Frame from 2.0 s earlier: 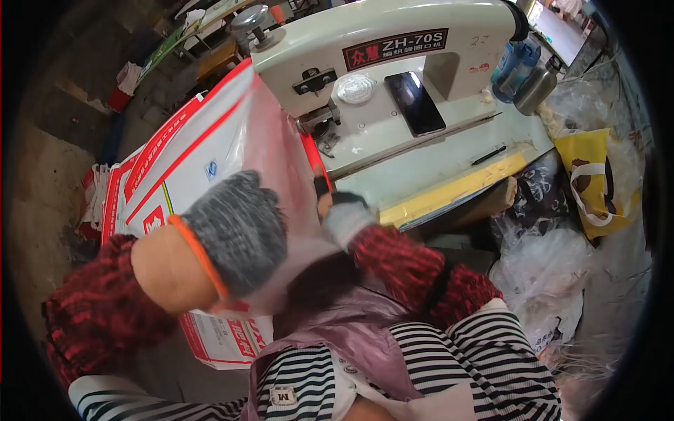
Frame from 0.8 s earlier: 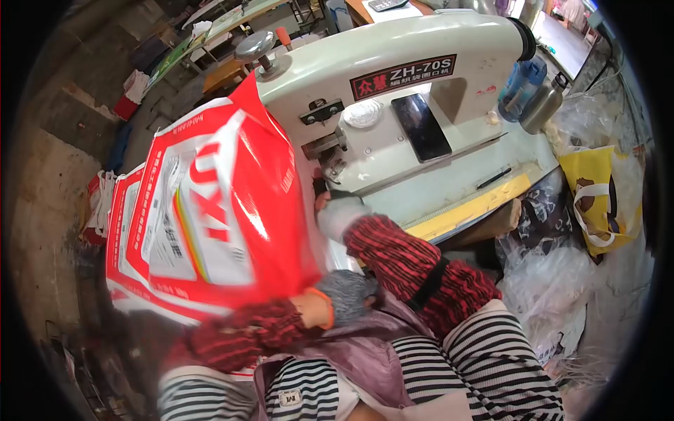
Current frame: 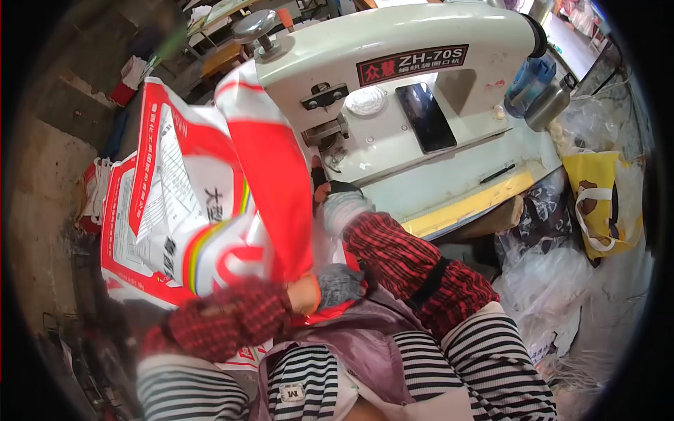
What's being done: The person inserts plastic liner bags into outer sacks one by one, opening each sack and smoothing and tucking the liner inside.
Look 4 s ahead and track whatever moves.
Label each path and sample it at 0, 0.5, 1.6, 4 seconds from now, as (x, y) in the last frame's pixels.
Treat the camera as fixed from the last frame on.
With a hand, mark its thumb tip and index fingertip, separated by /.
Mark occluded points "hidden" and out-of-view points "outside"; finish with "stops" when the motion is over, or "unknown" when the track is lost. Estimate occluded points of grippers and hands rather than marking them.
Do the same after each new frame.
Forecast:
red and white LUXI sack with plastic liner: (226, 195) (224, 225) (239, 233) (145, 316)
left hand: (352, 290)/(353, 287) (292, 252)/(289, 237) (330, 259)/(326, 245) (221, 369)/(225, 362)
right hand: (330, 214)/(332, 213) (344, 277)/(329, 267) (348, 270)/(339, 243) (295, 254)/(291, 230)

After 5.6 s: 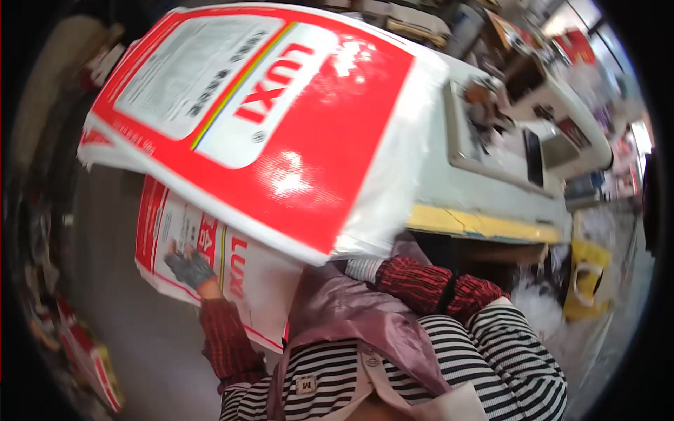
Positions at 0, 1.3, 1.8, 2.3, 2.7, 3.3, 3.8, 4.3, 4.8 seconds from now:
red and white LUXI sack with plastic liner: (258, 111) (261, 87) (264, 76) (294, 90) (316, 88) (259, 76) (223, 94) (237, 107) (217, 150)
left hand: (193, 248)/(182, 245) (406, 140)/(390, 137) (381, 120)/(362, 127) (361, 205)/(360, 197) (307, 136)/(290, 141) (256, 247)/(250, 231) (321, 297)/(303, 272) (375, 243)/(365, 207) (192, 309)/(173, 286)
right hand: (336, 255)/(331, 254) (418, 136)/(413, 142) (435, 183)/(443, 167) (380, 233)/(367, 224) (495, 100)/(501, 98) (467, 74)/(469, 66) (433, 91)/(429, 81) (455, 193)/(450, 181) (439, 208)/(431, 199)

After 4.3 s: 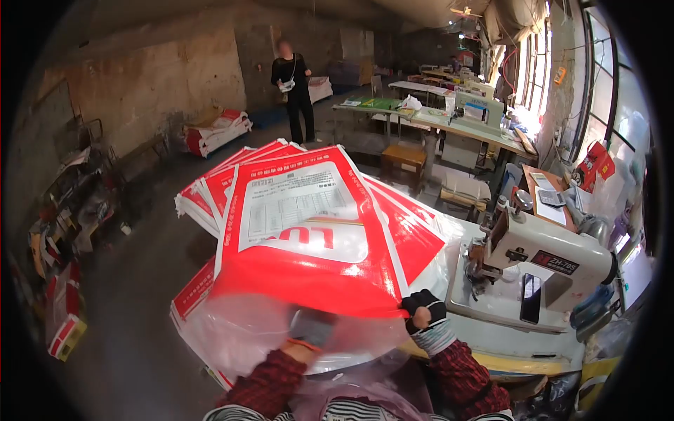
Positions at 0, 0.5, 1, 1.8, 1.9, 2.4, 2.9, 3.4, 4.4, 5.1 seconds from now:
red and white LUXI sack with plastic liner: (305, 237) (279, 263) (288, 254) (308, 253) (313, 255) (390, 262) (405, 280) (415, 271) (428, 279) (415, 245)
left hand: (342, 310)/(342, 291) (232, 316)/(227, 303) (179, 301)/(187, 296) (170, 303)/(181, 299) (185, 294)/(193, 293) (459, 210)/(455, 206) (472, 248)/(468, 240) (467, 261)/(465, 254) (454, 379)/(448, 363) (448, 317)/(451, 313)
right hand: (414, 311)/(411, 303) (402, 319)/(396, 312) (411, 328)/(406, 318) (410, 337)/(407, 328) (411, 337)/(408, 329) (414, 382)/(412, 369) (436, 382)/(433, 381) (449, 373)/(449, 377) (449, 342)/(446, 345) (456, 319)/(458, 310)

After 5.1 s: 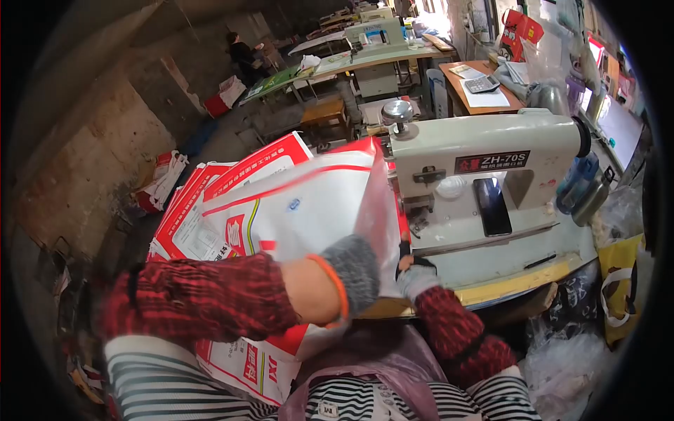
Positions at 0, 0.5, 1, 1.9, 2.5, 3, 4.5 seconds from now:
red and white LUXI sack with plastic liner: (300, 221) (334, 221) (350, 188) (325, 215) (310, 237) (310, 244) (326, 231)
left hand: (342, 294)/(347, 286) (358, 289)/(353, 282) (356, 281)/(353, 273) (355, 338)/(353, 334) (372, 278)/(372, 269) (360, 321)/(356, 303) (389, 336)/(389, 334)
right hand: (405, 266)/(406, 255) (407, 283)/(406, 281) (412, 283)/(412, 259) (408, 281)/(409, 282) (388, 321)/(385, 309) (391, 327)/(387, 314) (401, 289)/(404, 286)

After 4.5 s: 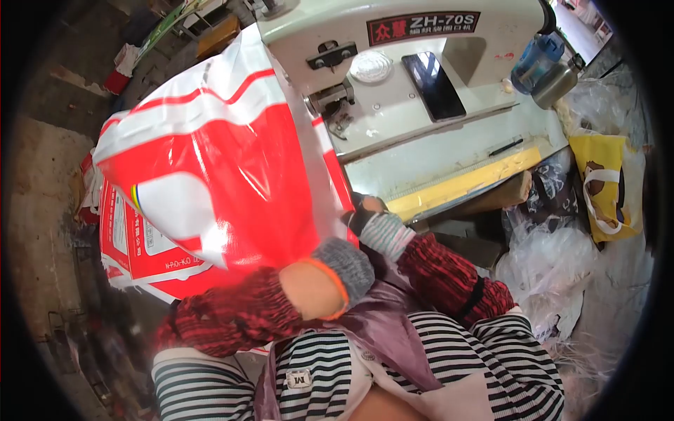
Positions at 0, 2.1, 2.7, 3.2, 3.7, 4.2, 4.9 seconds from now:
red and white LUXI sack with plastic liner: (221, 174) (200, 249) (169, 264) (197, 270) (188, 307) (220, 332) (172, 338)
red and white LUXI sack with plastic liner: (142, 242) (142, 242) (142, 242) (142, 242) (142, 242) (142, 242) (124, 270)
left hand: (343, 282)/(343, 277) (143, 326)/(145, 333) (172, 229)/(172, 221) (171, 301)/(163, 300) (274, 386)/(274, 384) (307, 383)/(308, 384) (197, 260)/(188, 254)
right hand: (340, 212)/(344, 205) (286, 268)/(278, 267) (216, 170)/(205, 167) (314, 190)/(310, 183) (249, 262)/(253, 257) (265, 293)/(262, 287) (286, 298)/(281, 296)

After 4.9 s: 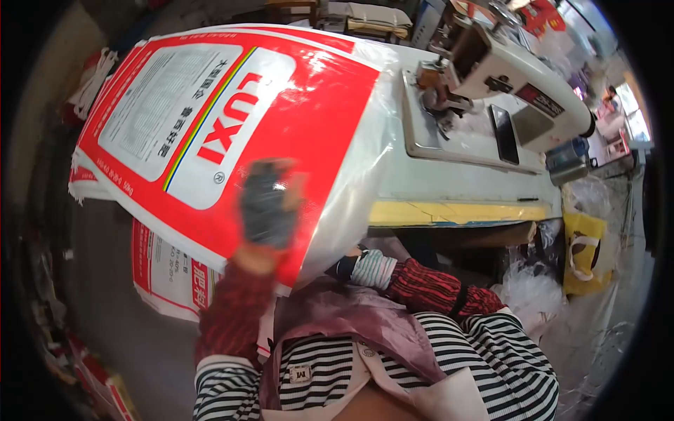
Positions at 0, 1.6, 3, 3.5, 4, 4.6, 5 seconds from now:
red and white LUXI sack with plastic liner: (226, 132) (335, 114) (280, 62) (169, 233) (137, 302) (171, 303) (277, 140)
left hand: (292, 183)/(282, 170) (295, 236)/(281, 239) (241, 353)/(215, 349) (156, 284)/(136, 279) outside/(134, 375) (123, 374)/(125, 364) outside
right hand: (338, 266)/(329, 263) (309, 269)/(295, 267) (380, 76)/(367, 68) (385, 194)/(375, 189) (377, 201)/(368, 194) (389, 220)/(375, 210) (385, 257)/(374, 242)

